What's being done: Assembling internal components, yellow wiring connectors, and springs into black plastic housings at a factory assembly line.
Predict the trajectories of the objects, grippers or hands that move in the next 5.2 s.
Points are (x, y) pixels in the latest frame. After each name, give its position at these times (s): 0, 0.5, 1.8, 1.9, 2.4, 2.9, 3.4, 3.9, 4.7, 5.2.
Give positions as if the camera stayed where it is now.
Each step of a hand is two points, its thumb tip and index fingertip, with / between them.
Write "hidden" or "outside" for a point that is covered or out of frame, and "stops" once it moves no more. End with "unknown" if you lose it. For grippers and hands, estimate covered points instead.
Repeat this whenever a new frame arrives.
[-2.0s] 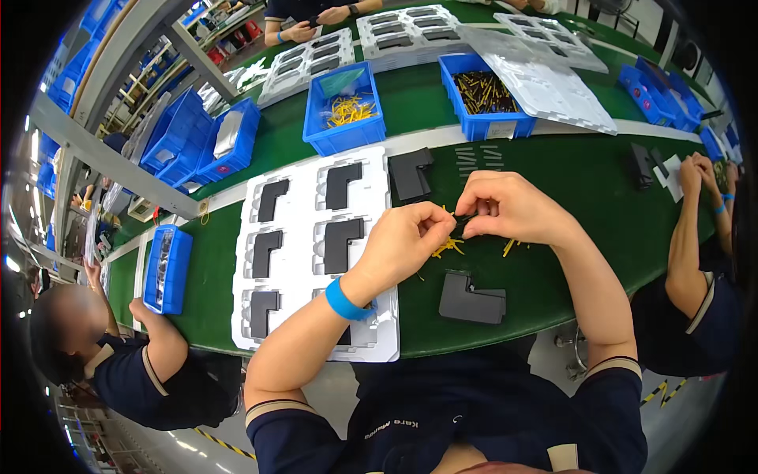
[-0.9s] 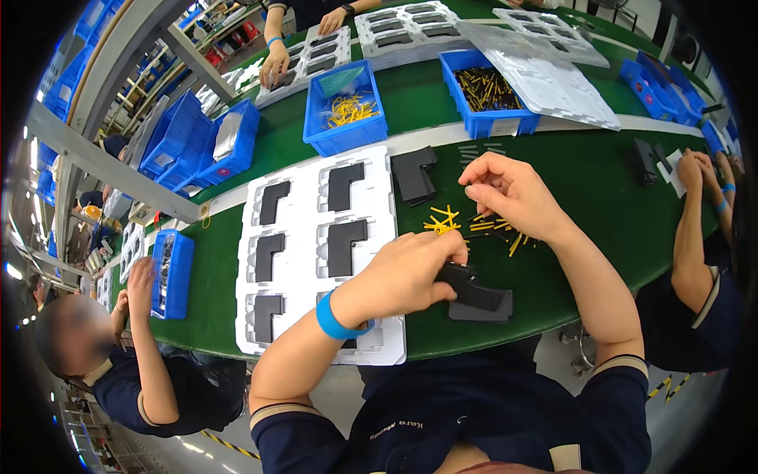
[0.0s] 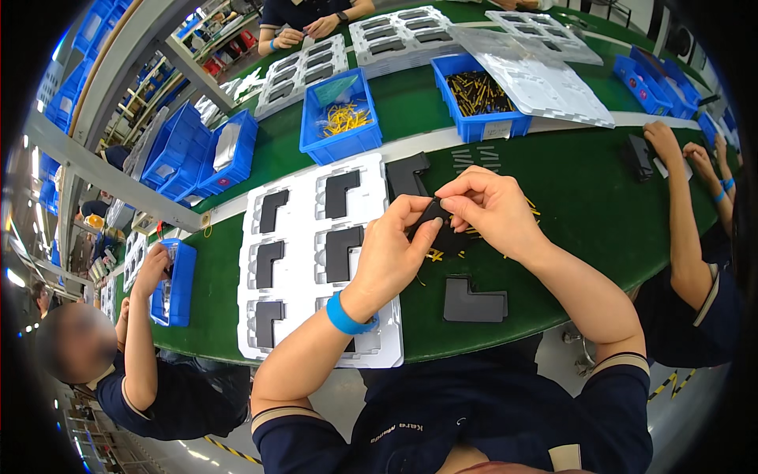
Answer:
white plastic tray: (538, 77) (538, 77) (538, 77) (538, 77) (538, 77) (538, 71) (554, 81) (388, 139) (308, 266) (306, 266)
black L-shaped housing: (437, 229) (438, 233) (430, 233) (430, 235) (432, 238) (415, 214) (384, 193) (273, 246) (231, 299) (262, 229)
left hand: (435, 222)/(430, 210) (433, 222)/(431, 195) (416, 211)/(419, 189) (419, 213)/(421, 190) (430, 223)/(431, 199) (400, 196)/(398, 172) (358, 169)/(367, 162) (261, 223)/(267, 215) (229, 277)/(228, 282) (260, 206)/(267, 203)
right hand: (446, 202)/(439, 197) (443, 200)/(447, 206) (443, 201)/(440, 210) (443, 204)/(439, 207) (441, 205)/(445, 210) (566, 99)/(554, 112) (570, 91)/(560, 95) (449, 276)/(434, 220) (379, 344)/(359, 306) (378, 336)/(362, 299)

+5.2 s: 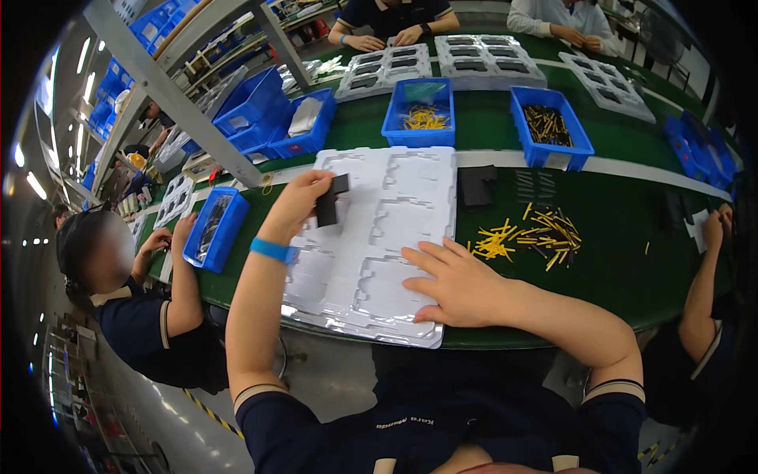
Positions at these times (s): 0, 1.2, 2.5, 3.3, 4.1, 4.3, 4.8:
black L-shaped housing: (329, 199) (321, 179) (337, 177) stops
black L-shaped housing: (513, 305) (513, 305) (492, 245) (489, 255) (483, 230) (480, 231) (480, 241)
thin black and yellow strip: hidden hidden (525, 216) (500, 231) (491, 220) (489, 222) (488, 228)
left hand: (330, 178)/(336, 178) (317, 197)/(311, 179) (481, 230)/(480, 207) (485, 234)/(482, 215) (484, 228)/(473, 197) (481, 224)/(475, 196) (480, 227)/(480, 223)
right hand: (420, 320)/(412, 283) (443, 276)/(430, 246) (531, 214)/(517, 207) (506, 229)/(504, 221) (489, 228)/(491, 226) (496, 224)/(496, 220) (500, 227)/(502, 224)

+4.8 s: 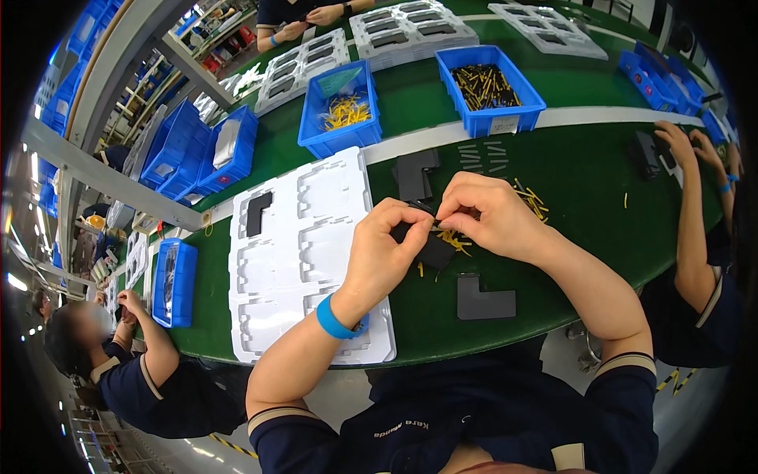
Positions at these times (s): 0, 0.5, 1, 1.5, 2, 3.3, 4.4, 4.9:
black L-shaped housing: (426, 242) (429, 234) (429, 231) (428, 231) (433, 238) (431, 239) (288, 229) (251, 267)
thin black and yellow strip: (435, 223) (435, 200) (430, 201) (429, 203) (431, 203) hidden hidden hidden
left hand: (425, 224)/(425, 219) (424, 221)/(416, 202) (426, 221)/(414, 210) (425, 223)/(414, 211) (427, 224)/(419, 199) (421, 224)/(419, 192) (275, 218)/(273, 191) (249, 250)/(244, 245)
right hand: (448, 220)/(449, 216) (444, 201)/(441, 196) (436, 204)/(436, 200) (435, 207)/(438, 203) (435, 207)/(437, 208) (433, 200)/(433, 207) (475, 231)/(479, 225) (482, 212)/(473, 206)

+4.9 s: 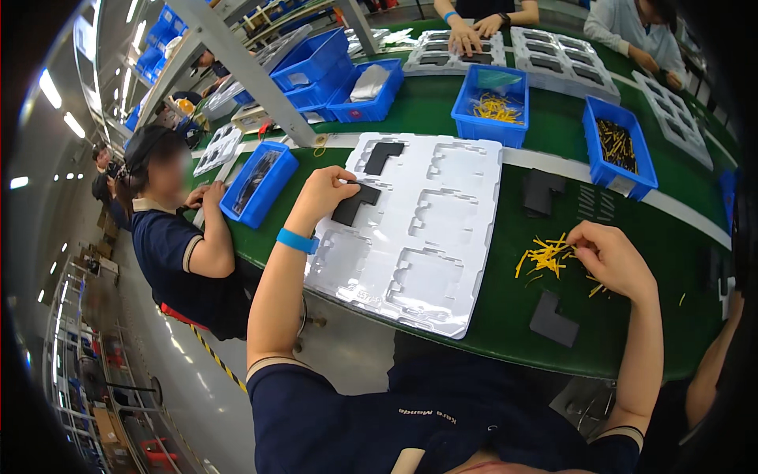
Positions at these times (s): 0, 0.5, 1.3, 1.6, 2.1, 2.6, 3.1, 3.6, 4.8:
black L-shaped housing: (552, 322) (552, 322) (552, 322) (552, 322) (552, 322) (566, 268) (547, 243) (544, 244) (536, 248)
left hand: (354, 188)/(350, 181) (416, 164)/(405, 155) (556, 250)/(551, 244) (551, 248)/(547, 247) (533, 331)/(549, 285) (546, 268)/(552, 245) (544, 238)/(541, 229) (541, 239)/(540, 218) (533, 220)/(542, 204)
right hand: (582, 248)/(577, 240) (592, 253)/(588, 245) (573, 250)/(577, 244) (577, 251)/(577, 246) (583, 233)/(579, 224) (570, 226)/(570, 210) (561, 225)/(558, 221) (557, 227)/(556, 225) (558, 234)/(554, 222)

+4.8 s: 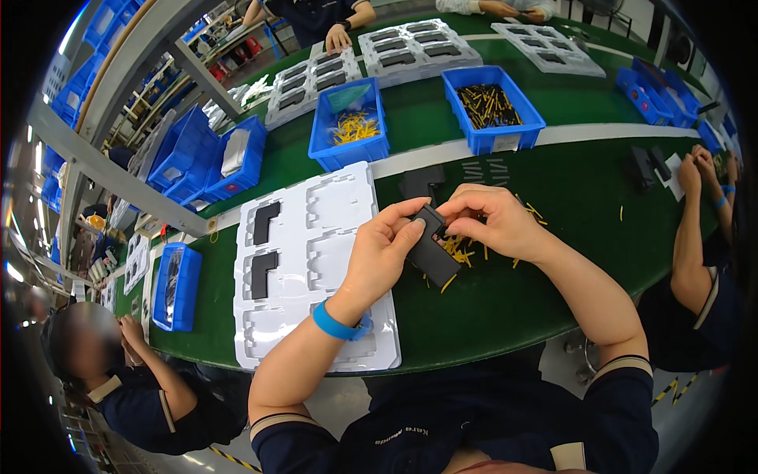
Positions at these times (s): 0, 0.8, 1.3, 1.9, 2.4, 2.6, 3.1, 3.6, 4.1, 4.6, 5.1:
black L-shaped housing: (431, 250) (437, 247) (411, 233) (249, 334) (265, 328) stops
stack of black housings: (641, 168) (641, 168) (641, 168) (641, 168) (641, 168) (641, 168) (641, 168) (641, 168) (638, 167) (633, 221) (492, 306)
left hand: (419, 224)/(424, 202) (430, 234)/(428, 209) (388, 211)/(390, 185) (241, 318)/(236, 310) (256, 311)/(241, 316) (316, 273)/(310, 270) (440, 242)/(437, 242) (437, 260)/(427, 246) (446, 260)/(455, 217) (448, 271)/(458, 242) (459, 291)/(462, 267)
right hand: (451, 226)/(442, 215) (442, 218)/(447, 226) (470, 220)/(469, 218) (490, 248)/(489, 242) (478, 231)/(476, 222) (457, 239)/(454, 234) (460, 236)/(461, 230) (530, 153)/(523, 146) (646, 153)/(642, 154) (646, 209)/(641, 213) (507, 292)/(507, 290)

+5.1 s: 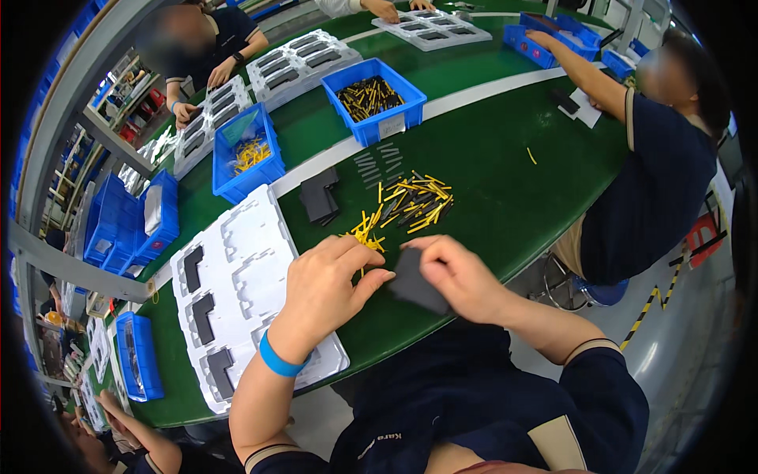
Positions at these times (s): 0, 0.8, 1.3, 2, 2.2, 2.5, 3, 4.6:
stack of black housings: (418, 282) (404, 300) stops
black L-shaped housing: hidden (391, 303) (330, 218) (348, 242) (347, 240) (347, 240) (347, 242) (305, 229)
left hand: (379, 278)/(373, 254) (382, 305)/(374, 256) (308, 217)/(307, 204) (332, 229)/(329, 225) (334, 229)/(330, 224) (334, 229)/(329, 222) (333, 230)/(327, 213) (288, 213)/(292, 192)
right hand: (428, 264)/(429, 262) (525, 156)/(526, 152) (366, 227)/(359, 219) (345, 212)/(341, 208) (342, 212)/(338, 210) (341, 212)/(336, 211) (339, 215)/(342, 218) (404, 224)/(399, 214)

